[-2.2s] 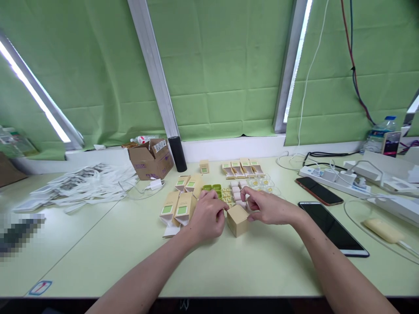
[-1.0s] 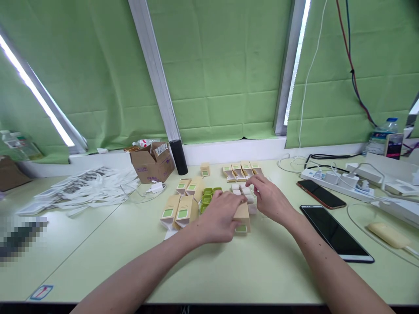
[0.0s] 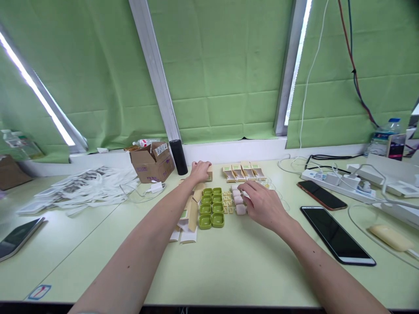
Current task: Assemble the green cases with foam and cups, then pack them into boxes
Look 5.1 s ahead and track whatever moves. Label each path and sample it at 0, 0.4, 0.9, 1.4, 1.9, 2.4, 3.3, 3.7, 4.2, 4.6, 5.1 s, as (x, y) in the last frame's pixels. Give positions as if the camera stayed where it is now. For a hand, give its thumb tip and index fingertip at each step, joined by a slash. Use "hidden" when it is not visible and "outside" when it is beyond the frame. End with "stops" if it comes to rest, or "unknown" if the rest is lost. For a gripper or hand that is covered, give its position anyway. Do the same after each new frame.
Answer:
green plastic case: (218, 221) (218, 221) (218, 221) (218, 221) (218, 221) (216, 223) (220, 203) (219, 202) (221, 206) (222, 205) (215, 197)
left hand: (207, 176)/(212, 167) (204, 179)/(209, 171) (205, 174)/(206, 174) (205, 173)/(205, 175) (208, 172)/(211, 169) (207, 194)/(213, 193) (215, 212)/(218, 199) (217, 207)/(215, 197) (216, 199)/(217, 212) (217, 211)/(222, 194) (217, 207)/(213, 190)
right hand: (249, 197)/(240, 192) (246, 198)/(238, 193) (245, 200)/(237, 194) (245, 201)/(236, 195) (244, 203)/(240, 207) (227, 225)/(226, 226) (237, 207)/(228, 211) (233, 209)/(224, 200) (223, 213)/(222, 199) (224, 209)/(222, 197) (234, 199)/(231, 200)

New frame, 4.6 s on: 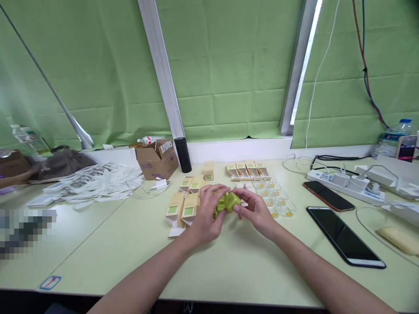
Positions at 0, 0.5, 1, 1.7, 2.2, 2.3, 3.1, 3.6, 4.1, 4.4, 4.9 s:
green plastic case: (231, 201) (223, 194) (220, 191) (218, 190) (224, 196) (226, 197) (228, 201) (228, 204) stops
small yellow plastic loop: hidden hidden (234, 208) (233, 200) (236, 195) (235, 195) (235, 198) (232, 203) (232, 204) (232, 204) hidden
left hand: (225, 208)/(231, 191) (225, 204)/(220, 188) (224, 200)/(215, 185) (224, 200)/(214, 184) (225, 205)/(222, 189) (226, 205)/(222, 189) (229, 210)/(229, 194) (231, 212)/(231, 197) stops
right hand: (233, 206)/(230, 194) (242, 196)/(239, 198) (239, 209)/(238, 213) (235, 197)/(236, 199) (242, 191)/(243, 195) (242, 192)/(241, 195) (239, 200)/(232, 198) (239, 203)/(232, 203) stops

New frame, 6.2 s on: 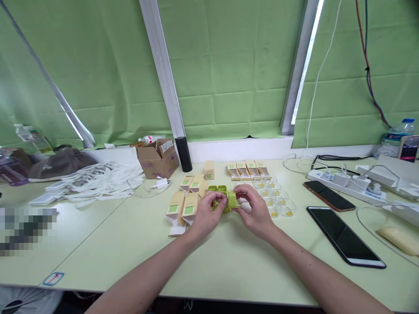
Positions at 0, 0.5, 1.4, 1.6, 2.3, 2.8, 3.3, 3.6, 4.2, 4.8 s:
left hand: (226, 199)/(226, 201) (228, 199)/(226, 204) (227, 198)/(225, 203) (227, 197)/(224, 202) (225, 196)/(223, 201) (226, 204)/(225, 190) stops
right hand: (237, 207)/(234, 194) (236, 207)/(233, 195) (235, 206)/(233, 194) (235, 206)/(234, 194) (235, 204)/(236, 193) (238, 205)/(233, 190) (238, 207)/(230, 200) stops

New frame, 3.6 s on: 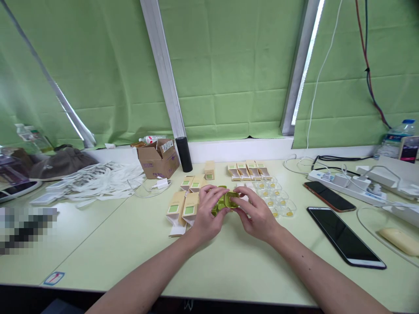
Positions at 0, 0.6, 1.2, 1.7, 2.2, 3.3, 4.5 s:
green plastic case: (231, 200) (231, 200) (231, 200) (231, 200) (229, 197) (232, 199) (222, 192)
left hand: (227, 206)/(230, 191) (228, 205)/(230, 191) (227, 204)/(229, 191) (227, 204)/(229, 190) (227, 201)/(223, 190) (229, 207)/(227, 187) (226, 203)/(220, 185)
right hand: (239, 206)/(230, 201) (239, 206)/(230, 201) (240, 206)/(228, 202) (240, 206)/(228, 199) (238, 207)/(234, 191) (238, 202)/(232, 193) (249, 204)/(245, 199)

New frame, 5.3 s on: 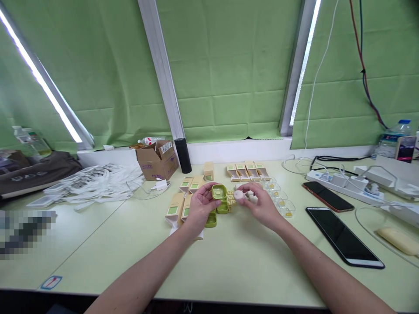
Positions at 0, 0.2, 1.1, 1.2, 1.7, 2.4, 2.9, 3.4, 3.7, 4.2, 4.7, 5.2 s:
green plastic case: (219, 192) (218, 191) (223, 194) (224, 194) (223, 197) (227, 200) (227, 200) (227, 200) (228, 199) (226, 199) stops
small yellow plastic loop: (218, 192) (217, 191) (217, 194) (217, 194) (217, 196) (219, 200) (219, 200) (220, 202) (220, 200) (219, 197) (219, 196) hidden
white foam block: (240, 195) (243, 190) (241, 192) (240, 192) (234, 198) (234, 199) (235, 199) (235, 199) (235, 200) (233, 199) (232, 201) (231, 204)
left hand: (224, 202)/(216, 186) (222, 200)/(215, 184) (221, 196)/(221, 186) (221, 195)/(222, 186) (223, 196)/(225, 190) (229, 201)/(228, 192) (229, 202)/(226, 193) (230, 203)/(228, 194) (233, 207)/(228, 193) (231, 206)/(227, 190) (230, 208)/(224, 190) (233, 202)/(237, 201)
right hand: (241, 198)/(239, 193) (246, 189)/(241, 183) (237, 199)/(239, 185) (237, 198)/(239, 186) (234, 199)/(233, 190) (234, 198)/(231, 193) (234, 197)/(232, 193) (234, 198)/(232, 194) (234, 198)/(231, 192) (232, 199)/(229, 194) (229, 202)/(231, 197) (232, 208)/(227, 198)

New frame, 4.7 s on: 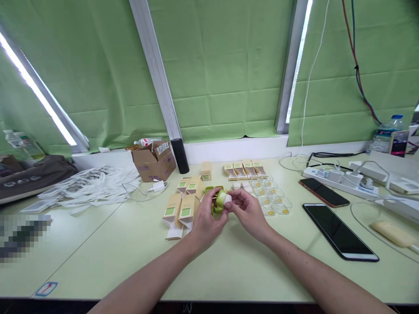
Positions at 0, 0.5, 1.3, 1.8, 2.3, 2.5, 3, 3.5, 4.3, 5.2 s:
white foam block: (228, 201) (227, 204) (226, 203) (224, 202) (222, 203) (222, 203) (221, 201) (224, 201) (227, 196) (219, 193)
left hand: (226, 208)/(220, 190) (229, 202)/(233, 200) (228, 204)/(232, 197) (228, 203)/(230, 194) (232, 204)/(232, 196) (230, 202)/(231, 198) (228, 202)/(228, 202) (225, 202)/(228, 202) (220, 208)/(225, 191) (222, 198)/(218, 187)
right hand: (225, 202)/(227, 197) (229, 208)/(223, 198) (229, 207)/(222, 198) (229, 207)/(221, 198) (230, 208)/(220, 196) (229, 207)/(220, 194) (228, 207)/(220, 196) (228, 207)/(223, 194) (231, 201)/(232, 187) (243, 187)/(240, 184)

